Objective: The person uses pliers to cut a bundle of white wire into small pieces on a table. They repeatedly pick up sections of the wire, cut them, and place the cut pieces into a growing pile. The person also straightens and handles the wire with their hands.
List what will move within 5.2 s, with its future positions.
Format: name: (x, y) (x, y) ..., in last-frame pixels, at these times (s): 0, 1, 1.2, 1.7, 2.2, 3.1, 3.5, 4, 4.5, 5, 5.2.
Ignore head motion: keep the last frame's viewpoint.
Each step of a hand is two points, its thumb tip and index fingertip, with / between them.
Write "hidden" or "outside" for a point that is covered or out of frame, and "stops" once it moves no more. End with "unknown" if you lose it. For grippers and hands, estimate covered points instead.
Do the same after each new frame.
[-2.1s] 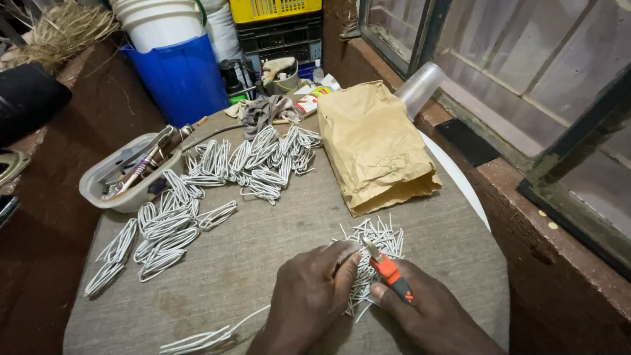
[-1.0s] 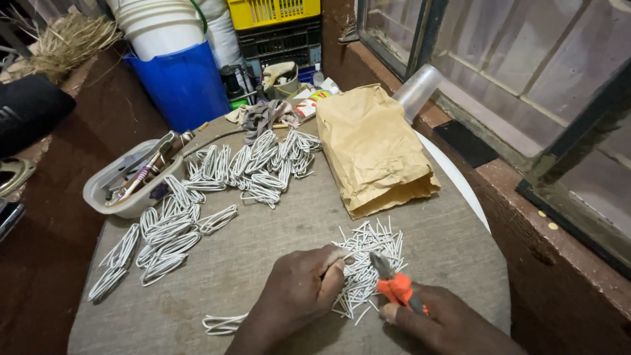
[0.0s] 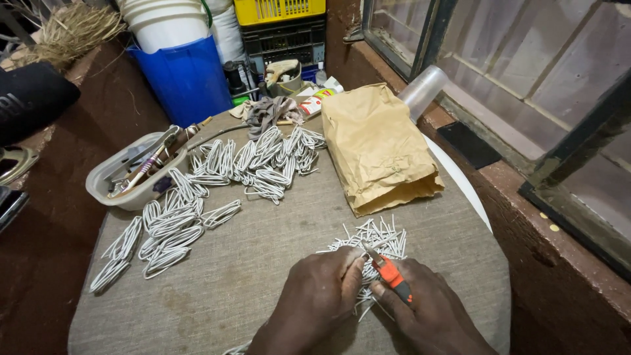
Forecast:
orange-handled cutting pliers: (388, 272) (390, 275) (390, 276) (404, 262) (402, 273) (389, 272) (390, 270) (402, 267) (404, 279) (396, 269) (391, 264)
folded white wire bundle: (238, 349) (242, 349) (238, 349) (235, 326) (241, 312) (242, 325) (244, 318) (251, 288) (256, 297) (262, 306) (263, 310)
left hand: (362, 264)/(350, 277) (365, 266)/(353, 280) (364, 268)/(358, 276) (354, 267)/(355, 265) (351, 260)/(343, 273) (359, 266)/(362, 255) (360, 265)/(360, 257) (350, 268)/(344, 267) (344, 259)/(337, 269) (352, 262)/(352, 254) (355, 264)/(350, 252)
right hand: (376, 288)/(380, 272) (379, 296)/(370, 259) (378, 295)/(368, 271) (389, 277)/(384, 265) (388, 290)/(370, 288) (379, 293)/(371, 260) (374, 286)/(374, 271) (384, 276)/(390, 298) (389, 297)/(384, 282) (384, 287)/(375, 258) (376, 280)/(375, 251)

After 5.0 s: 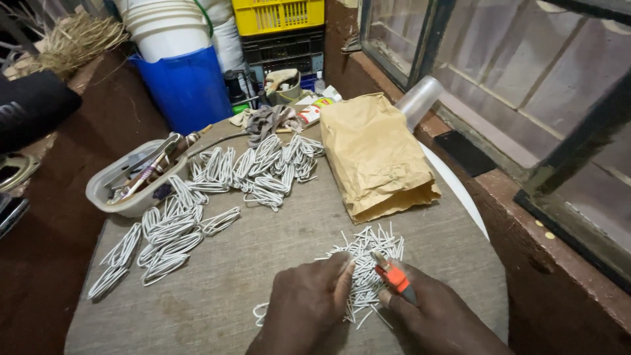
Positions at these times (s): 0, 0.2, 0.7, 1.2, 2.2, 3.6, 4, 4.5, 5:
orange-handled cutting pliers: (394, 276) (387, 271) (391, 263) (403, 280) (398, 276) (382, 282) (386, 275) (385, 274) (394, 277)
left hand: (350, 270)/(350, 261) (353, 272)/(348, 260) (351, 271)/(347, 261) (355, 279)/(350, 284) (337, 282)/(345, 280) (349, 287)/(340, 287) (347, 285)/(336, 287) (347, 281)/(337, 288) (358, 291)/(347, 286)
right hand: (382, 294)/(373, 266) (374, 287)/(374, 258) (378, 273)/(374, 273) (389, 290)/(394, 319) (393, 300)/(377, 264) (365, 297)/(349, 282) (375, 292)/(370, 255) (369, 287)/(366, 278) (377, 286)/(385, 310)

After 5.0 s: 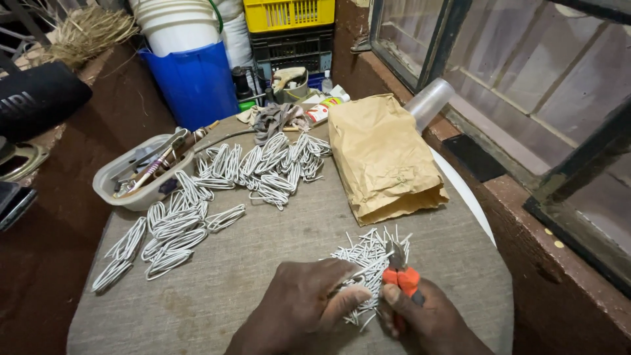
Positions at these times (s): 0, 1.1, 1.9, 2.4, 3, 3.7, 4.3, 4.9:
orange-handled cutting pliers: (401, 280) (390, 287) (386, 293) (376, 308) (373, 314) (352, 341) stops
folded white wire bundle: hidden hidden (364, 285) (335, 262) (334, 262) (343, 290) (356, 260) (356, 267)
left hand: (365, 293)/(352, 287) (352, 280)/(348, 284) (360, 282)/(343, 294) (334, 259)/(333, 277) (339, 262)/(345, 262) (360, 299)/(365, 270) (373, 276)/(380, 253) (367, 275)/(372, 243)
right hand: (382, 288)/(390, 313) (376, 304)/(361, 284) (366, 303)/(369, 319) (367, 315)/(344, 330) (369, 327)/(356, 323) (376, 306)/(375, 274) (375, 288)/(375, 301) (395, 284)/(399, 301)

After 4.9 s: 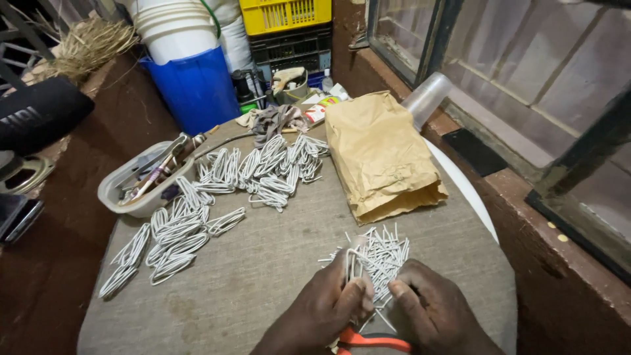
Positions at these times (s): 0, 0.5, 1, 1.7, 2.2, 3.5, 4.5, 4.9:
folded white wire bundle: (355, 268) (356, 267) (386, 276) (387, 285) (381, 277) (329, 268) (336, 262) (331, 264)
left hand: (365, 277)/(371, 243) (355, 257)/(371, 239) (378, 288)/(395, 269) (387, 292)/(419, 277) (373, 292)/(398, 276) (329, 246)/(339, 237) (366, 266)/(345, 272) (344, 253)/(339, 281)
right hand: (395, 284)/(400, 301) (370, 302)/(386, 328) (435, 250)/(421, 271) (460, 247)/(428, 262) (448, 258)/(410, 250) (364, 300)/(364, 307) (365, 287)/(390, 322) (367, 291)/(388, 328)

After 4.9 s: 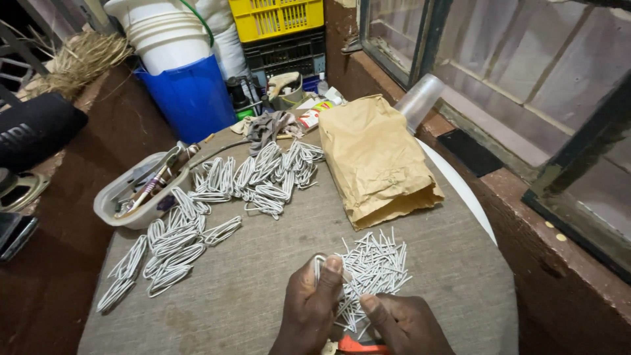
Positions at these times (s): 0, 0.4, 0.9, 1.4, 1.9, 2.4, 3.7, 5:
orange-handled cutting pliers: (350, 345) (350, 345) (350, 345) (350, 345) (350, 345) (350, 345) (350, 345) (454, 279)
folded white wire bundle: (327, 270) (335, 264) (333, 266) (355, 261) (388, 274) (388, 279) (242, 320) (252, 319)
left hand: (339, 260)/(335, 288) (348, 263)/(339, 231) (334, 272)/(347, 241) (351, 274)/(350, 254) (366, 303)/(377, 279) (366, 302)/(381, 276) (338, 283)/(344, 273) (351, 280)/(351, 283)
right hand: (364, 297)/(386, 334) (372, 290)/(387, 329) (393, 286)/(391, 323) (484, 253)/(454, 244) (470, 215)/(446, 228) (466, 217)/(440, 231) outside/(378, 354) (465, 287)/(477, 278)

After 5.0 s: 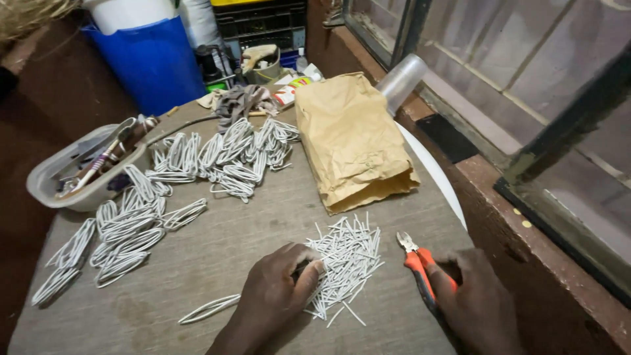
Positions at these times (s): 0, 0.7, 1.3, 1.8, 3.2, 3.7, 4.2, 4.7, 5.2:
orange-handled cutting pliers: (421, 263) (392, 288) (367, 284) (358, 281) (364, 277) (377, 274) (367, 281) (354, 273) (364, 274)
folded white wire bundle: (210, 309) (214, 326) (200, 344) outside (210, 322) (210, 334) (205, 349) (209, 352) (213, 310)
left hand: (319, 265)/(318, 268) (329, 266)/(333, 267) (318, 264)/(325, 261) (320, 266)/(332, 271) (313, 270)/(328, 267) (307, 261)/(325, 249) (310, 265)/(321, 259) (319, 268)/(323, 276) (316, 268)/(319, 261)
right hand: (431, 271)/(443, 262) (389, 312)/(374, 308) (364, 311)/(357, 292) (354, 307)/(348, 299) (352, 295)/(357, 318) (372, 296)/(377, 273) (371, 305)/(351, 267) (350, 294)/(360, 271) (353, 303)/(350, 272)

